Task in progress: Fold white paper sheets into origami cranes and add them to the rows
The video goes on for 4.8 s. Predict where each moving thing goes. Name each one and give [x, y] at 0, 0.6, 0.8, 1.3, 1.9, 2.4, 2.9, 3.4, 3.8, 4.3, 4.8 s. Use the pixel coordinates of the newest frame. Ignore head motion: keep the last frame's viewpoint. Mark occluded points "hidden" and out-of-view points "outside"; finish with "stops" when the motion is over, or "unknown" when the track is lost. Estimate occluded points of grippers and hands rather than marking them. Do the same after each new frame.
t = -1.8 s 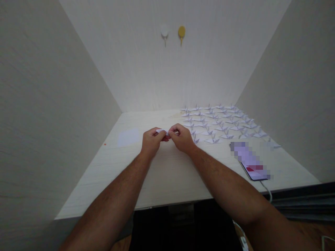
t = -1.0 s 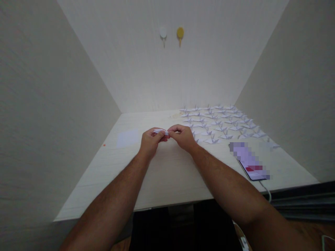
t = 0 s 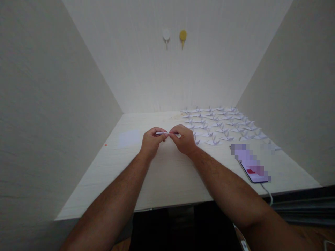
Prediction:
partly folded white paper: [165, 133] [166, 135] [167, 135] [167, 136] [167, 132] [169, 131] stops

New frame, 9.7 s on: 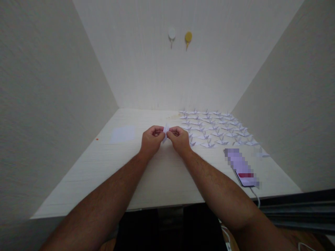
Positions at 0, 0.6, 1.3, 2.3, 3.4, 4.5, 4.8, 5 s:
partly folded white paper: [166, 131] [166, 134] [164, 138] [166, 137] stops

